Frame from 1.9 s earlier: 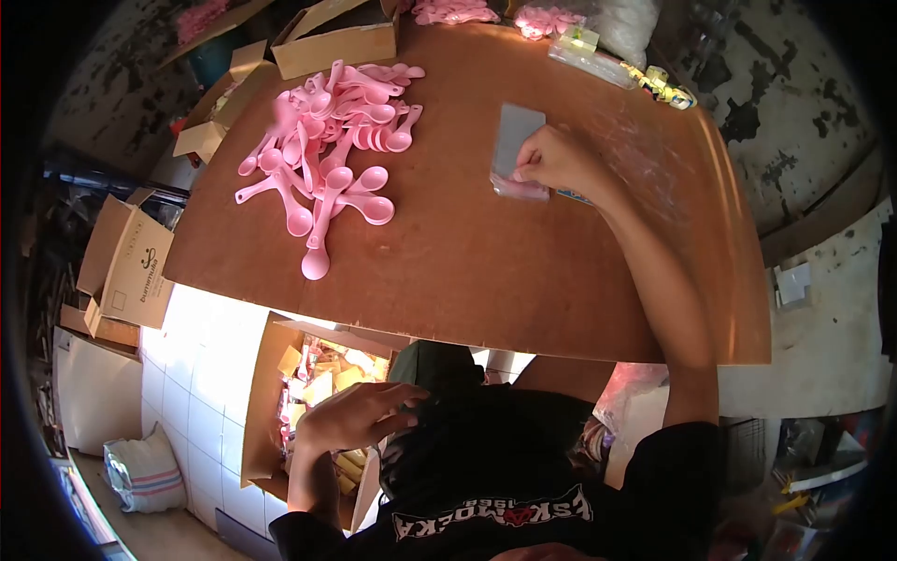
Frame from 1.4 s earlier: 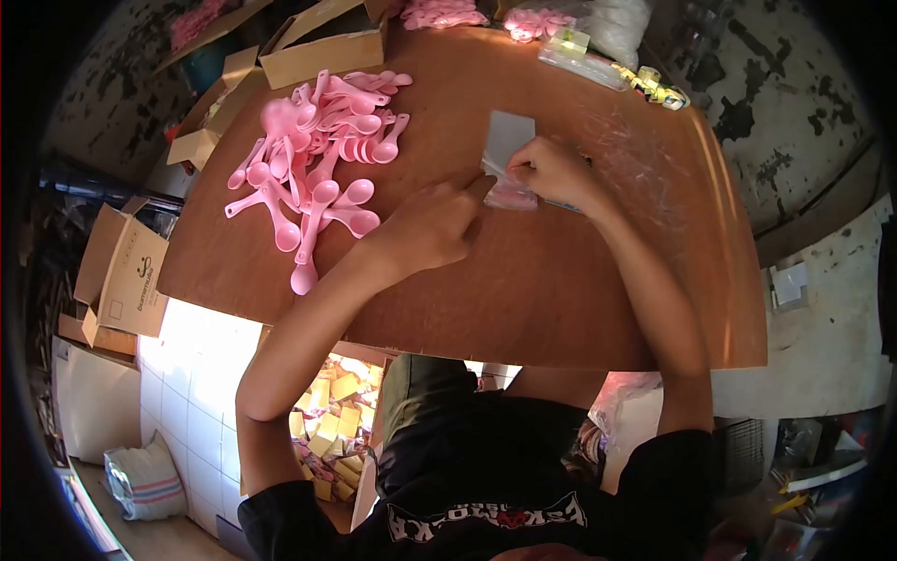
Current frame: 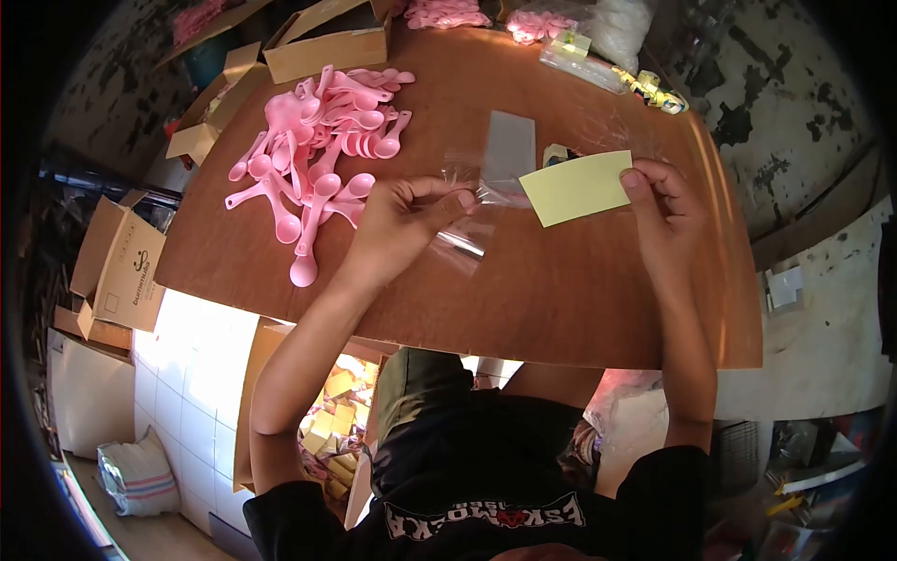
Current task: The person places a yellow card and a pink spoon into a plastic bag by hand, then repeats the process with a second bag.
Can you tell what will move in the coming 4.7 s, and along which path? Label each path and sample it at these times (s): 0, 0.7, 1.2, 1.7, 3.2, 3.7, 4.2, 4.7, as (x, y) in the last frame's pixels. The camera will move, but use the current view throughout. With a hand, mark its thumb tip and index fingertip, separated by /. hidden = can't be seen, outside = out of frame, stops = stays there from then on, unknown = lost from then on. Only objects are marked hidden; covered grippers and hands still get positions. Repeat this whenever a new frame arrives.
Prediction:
clear plastic bag: (464, 217) (485, 263) (478, 250) (518, 252) (400, 304) (385, 304) (417, 298) (437, 293)
yellow card with printed front: (577, 188) (501, 245) (482, 244) (517, 249) (409, 329) (398, 333) (422, 326) (436, 315)
pink plastic spoon: (349, 191) (349, 191) (349, 191) (349, 191) (349, 191) (362, 189) (461, 190) (520, 168)
left hand: (471, 200)/(473, 196) (509, 241)/(512, 231) (482, 234)/(485, 223) (518, 242)/(521, 227) (435, 318)/(426, 268) (423, 321)/(416, 281) (450, 311)/(441, 261) (465, 299)/(456, 252)
right hand: (621, 174)/(620, 165) (538, 217)/(533, 201) (663, 161)/(661, 159) (569, 237)/(562, 219) (401, 175)/(392, 167) (382, 198)/(365, 182) (476, 202)/(466, 181) (518, 174)/(497, 160)

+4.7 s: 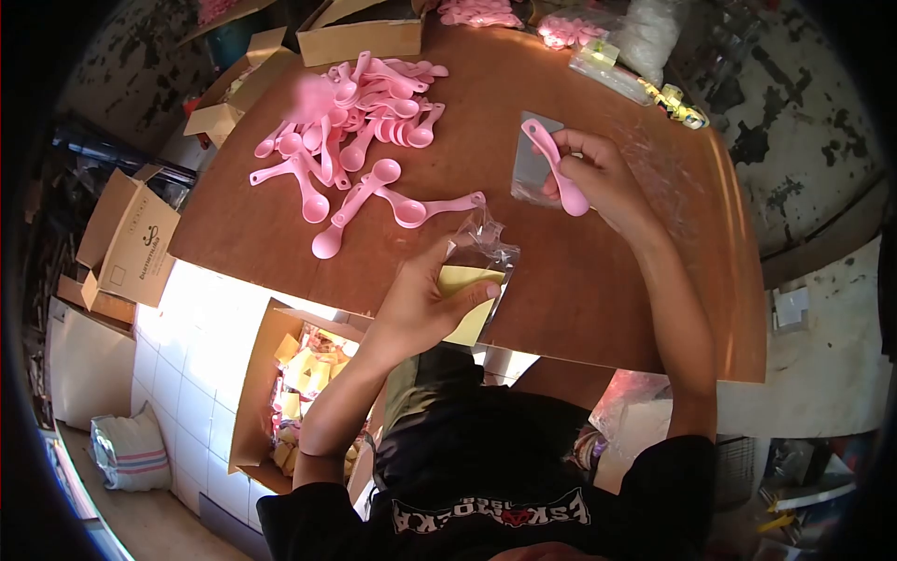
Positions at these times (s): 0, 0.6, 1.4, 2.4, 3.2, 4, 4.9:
clear plastic bag: (475, 278) (512, 275) (525, 281) (545, 238) (572, 190) (555, 266) (548, 244)
yellow card with printed front: (468, 302) (488, 315) (499, 311) (528, 272) (571, 229) (541, 308) (535, 281)
pink plastic spoon: (556, 167) (624, 178) (591, 202) (570, 224) (556, 198) hidden (530, 244)
left hand: (497, 288)/(491, 241) (522, 302)/(522, 261) (531, 309)/(540, 264) (547, 287)/(545, 220) (551, 203)/(539, 146) (555, 237)/(568, 219) (533, 203)/(546, 180)
right hand: (554, 172)/(534, 157) (605, 162)/(589, 173) (602, 189)/(622, 138) (599, 198)/(599, 177) (598, 157)/(599, 116) (597, 222)/(606, 218) (684, 177)/(686, 165)

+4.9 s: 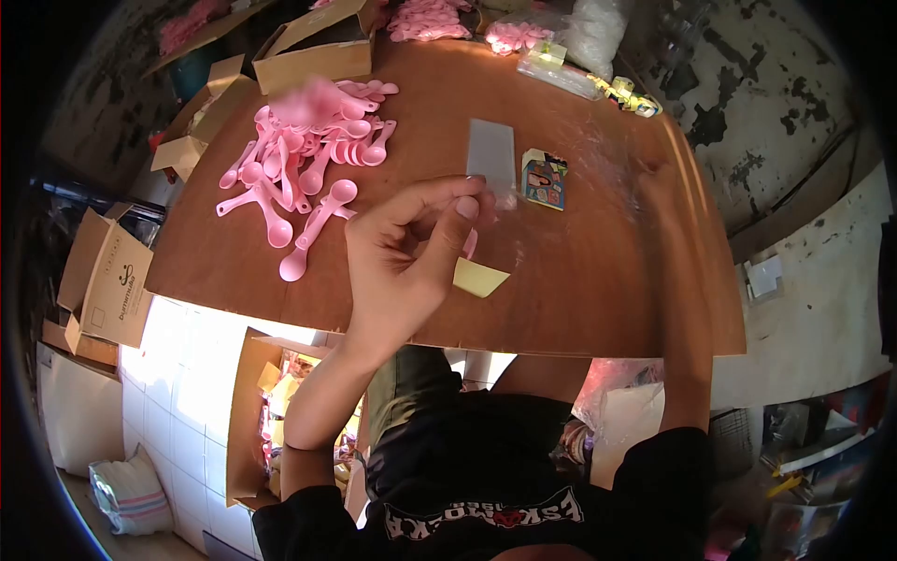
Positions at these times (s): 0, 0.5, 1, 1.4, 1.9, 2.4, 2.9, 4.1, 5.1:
clear plastic bag: (488, 241) (498, 236) (505, 242) (499, 256) (501, 270) (500, 273) (456, 357) hidden hidden
yellow card with printed front: (479, 278) (494, 264) (504, 264) (498, 274) (499, 292) (496, 293) (446, 373) hidden hidden
pink plastic spoon: (469, 243) (489, 234) (490, 228) (486, 237) (484, 241) (483, 245) (435, 341) hidden hidden
clear plastic bag: (491, 160) (491, 160) (491, 160) (491, 160) (491, 160) (491, 160) (491, 160) (490, 165) (449, 199)
left hand: (470, 205)/(480, 182) (491, 202)/(500, 182) (494, 230)/(500, 208) (482, 226)/(491, 211) (472, 227)/(486, 214) (469, 242)/(482, 229) (432, 361)/(440, 332) (496, 235)/(494, 206) (452, 189)/(453, 178)
right hand: (638, 164)/(639, 153) (517, 249)/(515, 211) (528, 217)/(524, 205) (534, 228)/(526, 213) (544, 232)/(534, 224) (545, 245)/(534, 236) (522, 296)/(512, 267) (507, 168)/(502, 169) (549, 202)/(545, 192)

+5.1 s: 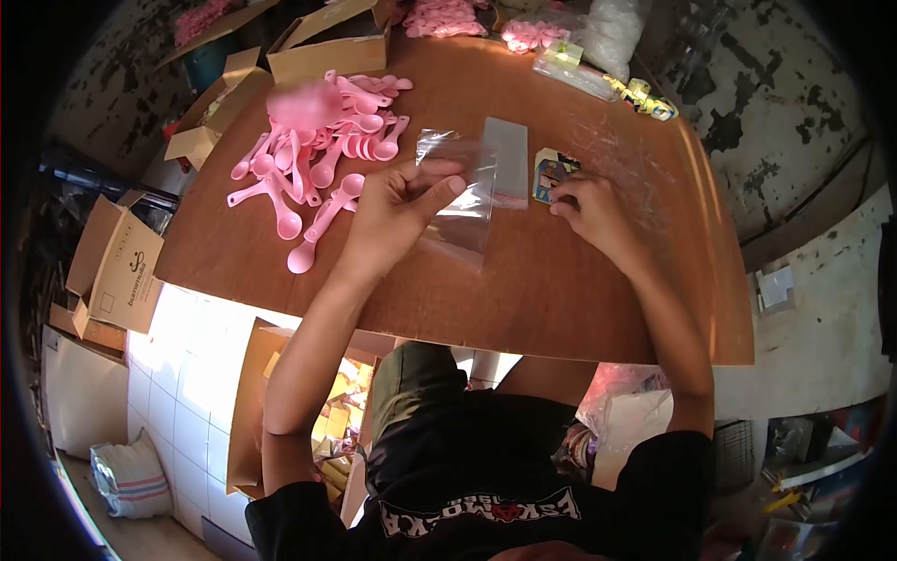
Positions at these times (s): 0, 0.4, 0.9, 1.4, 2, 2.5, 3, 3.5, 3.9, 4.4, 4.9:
clear plastic bag: (457, 196) (462, 220) (485, 248) (493, 251) (491, 223) (487, 211) stops
yellow card with printed front: (555, 177) (568, 174) (533, 183) (515, 231) (498, 201) (488, 193) stops
clear plastic bag: hidden hidden hidden hidden (424, 221) (419, 234) (460, 251) (485, 266) (481, 269) (505, 250) (455, 272)
yellow card with printed front: hidden hidden hidden (552, 168) (553, 177) (553, 182) (559, 185) (542, 201) (521, 227) (501, 259) (449, 299)
left hand: (461, 186)/(462, 175) (466, 195)/(471, 197) (493, 236)/(500, 229) (505, 241)/(506, 237) (437, 184)/(443, 177) (432, 202)/(438, 196) (479, 228)/(484, 229) (498, 249)/(502, 247) (504, 249)/(505, 249) (528, 222)/(531, 202) (468, 280)/(459, 220)
right hand: (561, 203)/(557, 192) (613, 166)/(613, 156) (587, 165)/(583, 156) (556, 202)/(554, 190) (522, 174)/(519, 168) (567, 212)/(562, 200) (604, 173)/(602, 169) (585, 187)/(580, 182) (562, 207)/(560, 199) (540, 236)/(526, 221) (491, 238)/(472, 235)

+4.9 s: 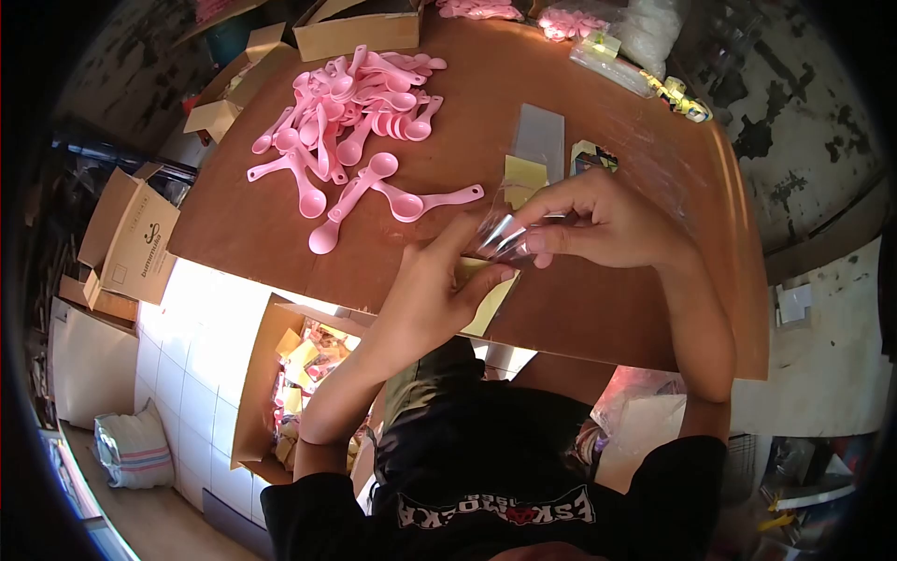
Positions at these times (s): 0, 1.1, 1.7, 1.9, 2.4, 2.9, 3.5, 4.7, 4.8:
clear plastic bag: (492, 266) (413, 268) (475, 265) (490, 272) (503, 277) (516, 262) (581, 162) (569, 269) (574, 263)
yellow card with printed front: (484, 295) (408, 313) (463, 302) (475, 307) (484, 311) (499, 305) (541, 190) (532, 309) (532, 311)
pink plastic spoon: (425, 119) (428, 127) (540, 184) (540, 205) (533, 223) (518, 232) (602, 168) (564, 299) (570, 301)
left hand: (505, 275)/(500, 210) (423, 284)/(405, 230) (484, 279)/(475, 217) (497, 281)/(488, 216) (523, 280)/(507, 209) (527, 261)/(511, 192) (516, 234)/(462, 138) (551, 252)/(568, 229) (547, 241)/(556, 212)
right hand: (534, 233)/(514, 228) (442, 120)/(430, 113) (564, 174)/(549, 156) (559, 191)/(540, 173) (547, 202)/(523, 155) (547, 191)/(552, 149) (623, 97)/(621, 69) (618, 214)/(621, 214) (672, 189)/(669, 190)

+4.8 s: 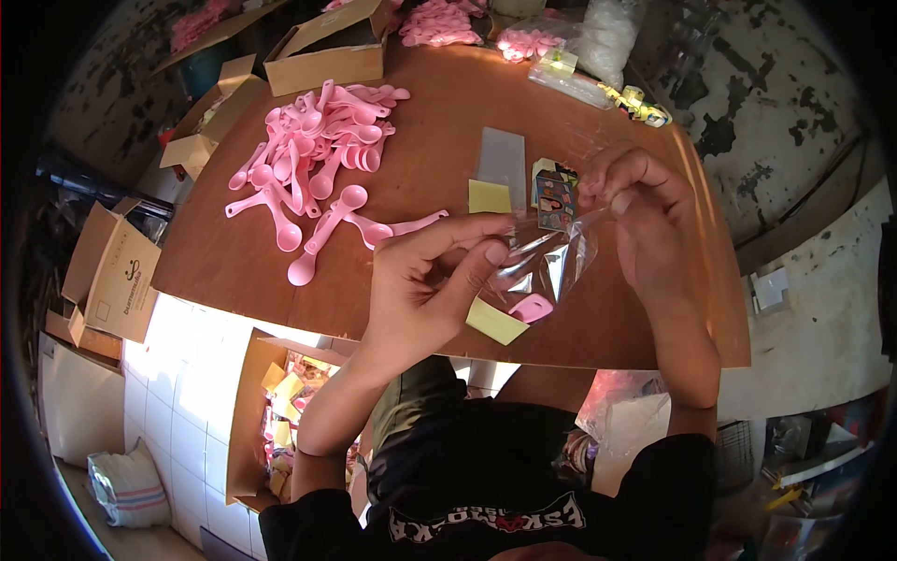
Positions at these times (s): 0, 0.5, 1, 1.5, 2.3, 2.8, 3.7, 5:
clear plastic bag: (489, 210) (489, 210) (489, 210) (489, 210) (489, 210) (489, 210) (489, 210) (488, 355)
yellow card with printed front: (489, 201) (489, 201) (489, 201) (489, 201) (489, 201) (489, 201) (489, 201) (490, 352)
clear plastic bag: (530, 273) (488, 250) (498, 266) (524, 234) (495, 281) (491, 295) (424, 365) hidden
yellow card with printed front: (495, 321) (481, 283) (485, 298) (513, 257) (492, 302) (487, 311) (413, 376) hidden
pink plastic spoon: (530, 309) (507, 255) (515, 265) (550, 228) (518, 261) (513, 268) (445, 351) hidden
left hand: (504, 256)/(510, 229) (472, 223)/(477, 204) (478, 230)/(481, 212) (494, 241)/(461, 172) (485, 261)/(484, 234) (466, 259)/(476, 245) (405, 368)/(406, 333) (488, 372)/(501, 373)
right hand: (615, 195)/(612, 197) (649, 160)/(647, 150) (644, 161)/(648, 155) (539, 216)/(537, 206) (529, 250)/(521, 243) (530, 261)/(519, 254) (518, 319)/(515, 278) (498, 432)/(498, 412)

